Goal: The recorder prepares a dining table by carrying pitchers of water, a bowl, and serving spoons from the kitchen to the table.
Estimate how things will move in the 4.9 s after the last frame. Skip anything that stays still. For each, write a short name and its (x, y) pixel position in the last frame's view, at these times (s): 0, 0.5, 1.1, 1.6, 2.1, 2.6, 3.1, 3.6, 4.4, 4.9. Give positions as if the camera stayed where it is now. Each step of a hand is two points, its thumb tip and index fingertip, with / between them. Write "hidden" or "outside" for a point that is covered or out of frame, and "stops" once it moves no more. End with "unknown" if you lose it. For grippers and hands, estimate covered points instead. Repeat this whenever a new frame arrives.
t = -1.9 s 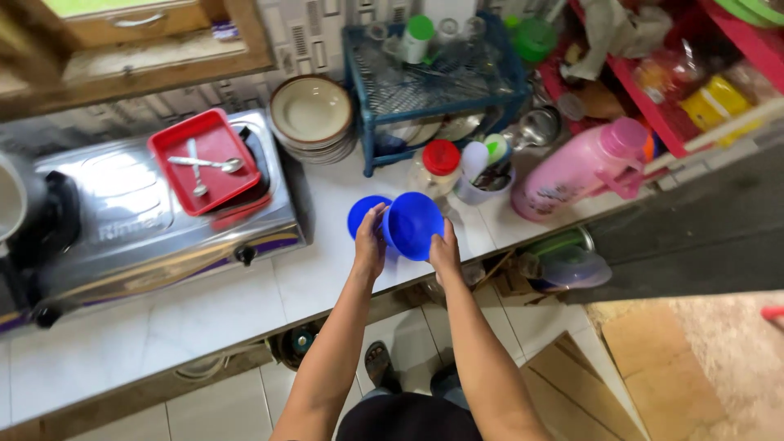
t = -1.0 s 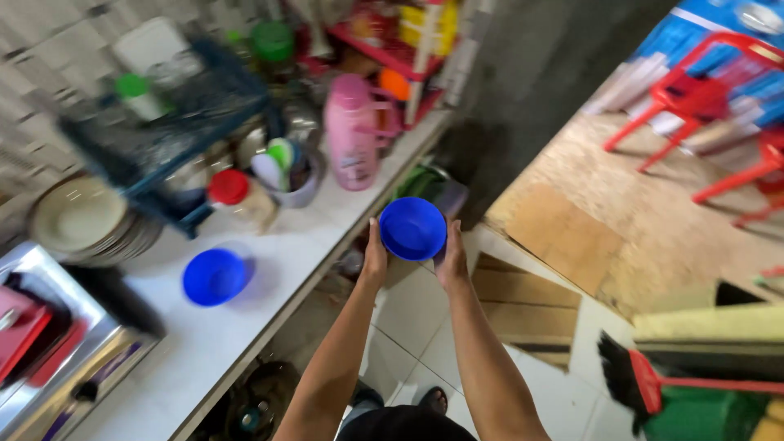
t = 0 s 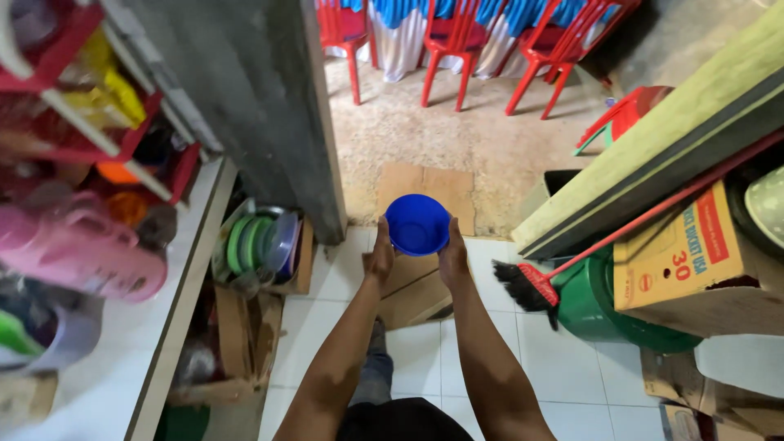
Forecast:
blue plastic bowl: (418, 224) (428, 142) (459, 82) (472, 49) (457, 25) outside outside outside outside outside
left hand: (379, 219)/(388, 212) (399, 142)/(411, 145) (431, 93)/(435, 91) (441, 65)/(444, 67) (429, 40)/(433, 45) (415, 8)/(421, 15) outside outside outside outside
right hand: (457, 217)/(437, 207) (464, 149)/(447, 143) (487, 93)/(472, 91) (497, 56)/(480, 56) (479, 33)/(465, 37) (462, 3)/(450, 7) outside outside outside outside

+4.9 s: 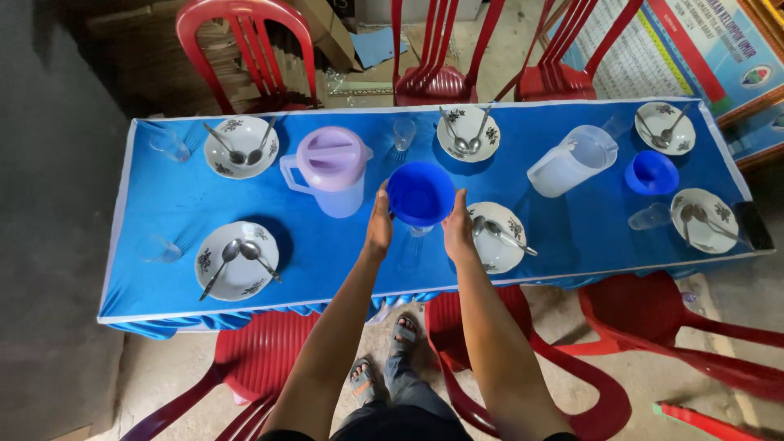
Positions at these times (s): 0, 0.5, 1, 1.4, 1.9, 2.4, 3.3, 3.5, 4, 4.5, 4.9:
blue plastic bowl: (420, 194) (438, 164) (435, 176) (435, 172) (435, 173) (441, 177) stops
left hand: (380, 190)/(387, 178) (408, 176)/(406, 167) (409, 184)/(408, 177) (407, 181)/(406, 182) (408, 180)/(408, 180) (391, 180)/(391, 184) (395, 204)/(401, 200) (400, 221)/(407, 214) (441, 274)/(443, 258) (491, 347)/(487, 316) (493, 403)/(482, 361)
right hand: (465, 190)/(451, 187) (474, 167)/(457, 165) (454, 182)/(453, 185) (459, 173)/(446, 184) (459, 176)/(448, 184) (464, 176)/(453, 187) (488, 212)/(469, 210) (499, 232)/(478, 229) (548, 284)/(519, 273) (598, 338)/(560, 317) (601, 374)/(559, 350)

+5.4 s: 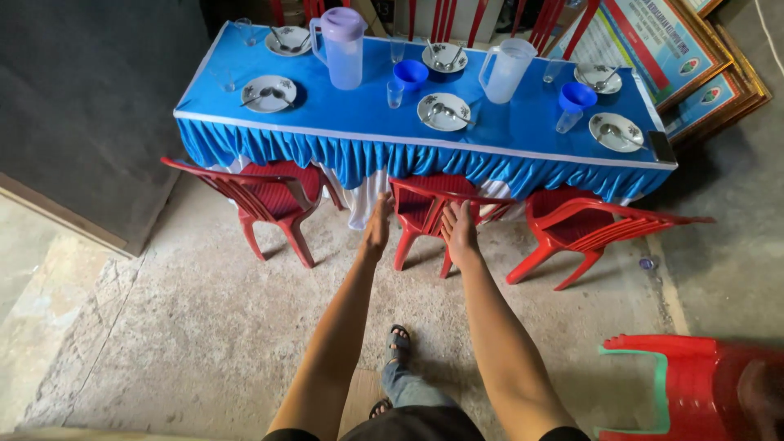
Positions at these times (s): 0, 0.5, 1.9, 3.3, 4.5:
left hand: (379, 195)/(390, 190) (381, 244)/(391, 235) outside unknown
right hand: (470, 201)/(451, 201) (483, 243)/(461, 236) outside unknown

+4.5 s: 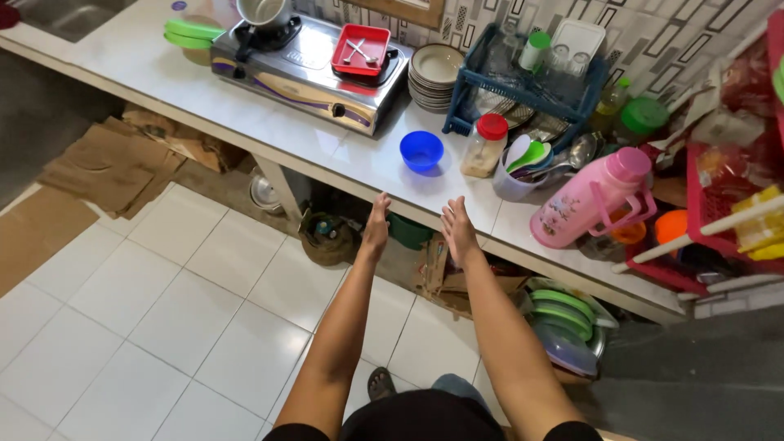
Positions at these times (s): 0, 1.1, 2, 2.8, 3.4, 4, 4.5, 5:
blue plastic bowl: (421, 151) (421, 151) (408, 155) (407, 154) (401, 158) (404, 157) (403, 157) (407, 150)
left hand: (379, 198)/(384, 192) (373, 158)/(378, 162) (393, 168)/(391, 160) (392, 166)/(390, 163) (384, 149)/(384, 156) (378, 156)/(386, 160) (376, 154)/(389, 161) (382, 149)/(392, 154)
right hand: (463, 197)/(450, 199) (440, 157)/(432, 168) (417, 169)/(433, 154) (414, 165)/(432, 153) (413, 159)/(424, 156) (410, 156)/(427, 144) (412, 143)/(424, 139) (405, 150)/(426, 137)

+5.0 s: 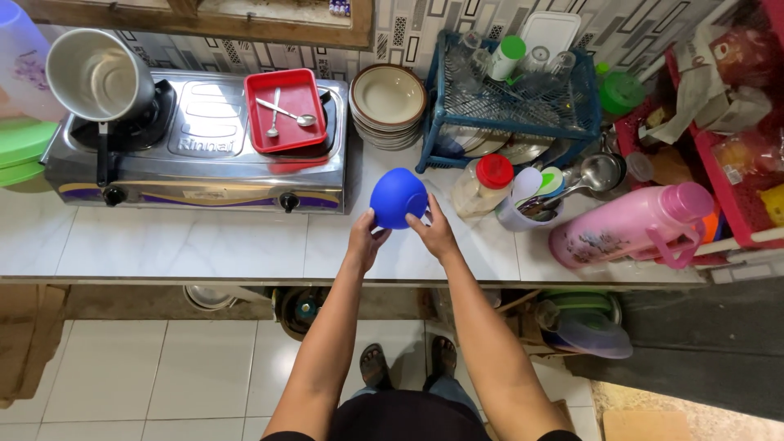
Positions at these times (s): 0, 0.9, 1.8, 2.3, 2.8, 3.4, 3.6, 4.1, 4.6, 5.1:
blue plastic bowl: (398, 200) (421, 229) (557, 363) outside outside outside outside outside outside outside
left hand: (369, 209)/(381, 208) (385, 214)/(401, 206) (527, 334)/(545, 323) outside outside outside outside outside outside outside
right hand: (406, 216)/(423, 188) (463, 220)/(443, 214) (608, 394)/(587, 362) outside outside outside outside outside outside outside

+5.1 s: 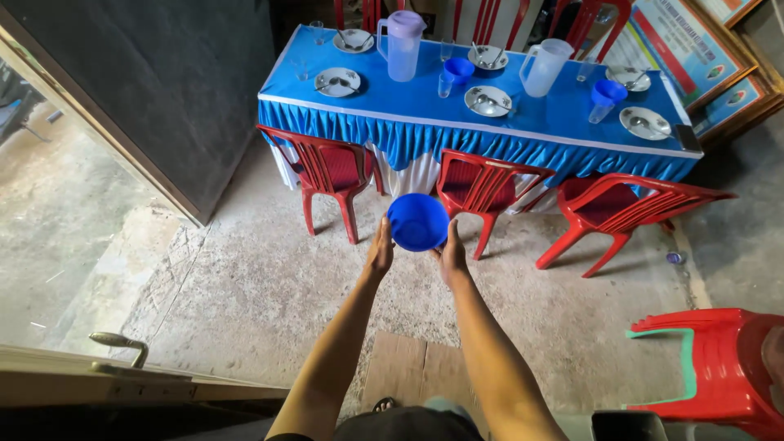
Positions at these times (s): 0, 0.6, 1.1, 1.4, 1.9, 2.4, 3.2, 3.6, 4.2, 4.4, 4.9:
blue plastic bowl: (416, 222) (394, 139) (380, 109) (368, 103) (334, 65) (326, 46) (320, 47) (315, 56) (307, 58) stops
left hand: (383, 219)/(385, 209) (365, 134)/(367, 130) (348, 101)/(357, 105) (343, 95)/(353, 100) (307, 59)/(319, 65) (300, 42)/(303, 48) (306, 49)/(305, 50) (303, 61)/(301, 64) (295, 58)/(293, 63) (294, 59)/(292, 64) (292, 56)/(289, 68)
right hand: (455, 220)/(437, 220) (425, 134)/(407, 139) (407, 98)/(393, 110) (391, 81)/(381, 97) (357, 59)/(351, 68) (346, 38)/(349, 48) (338, 40)/(335, 51) (329, 48)/(331, 58) (321, 51)/(323, 65) stops

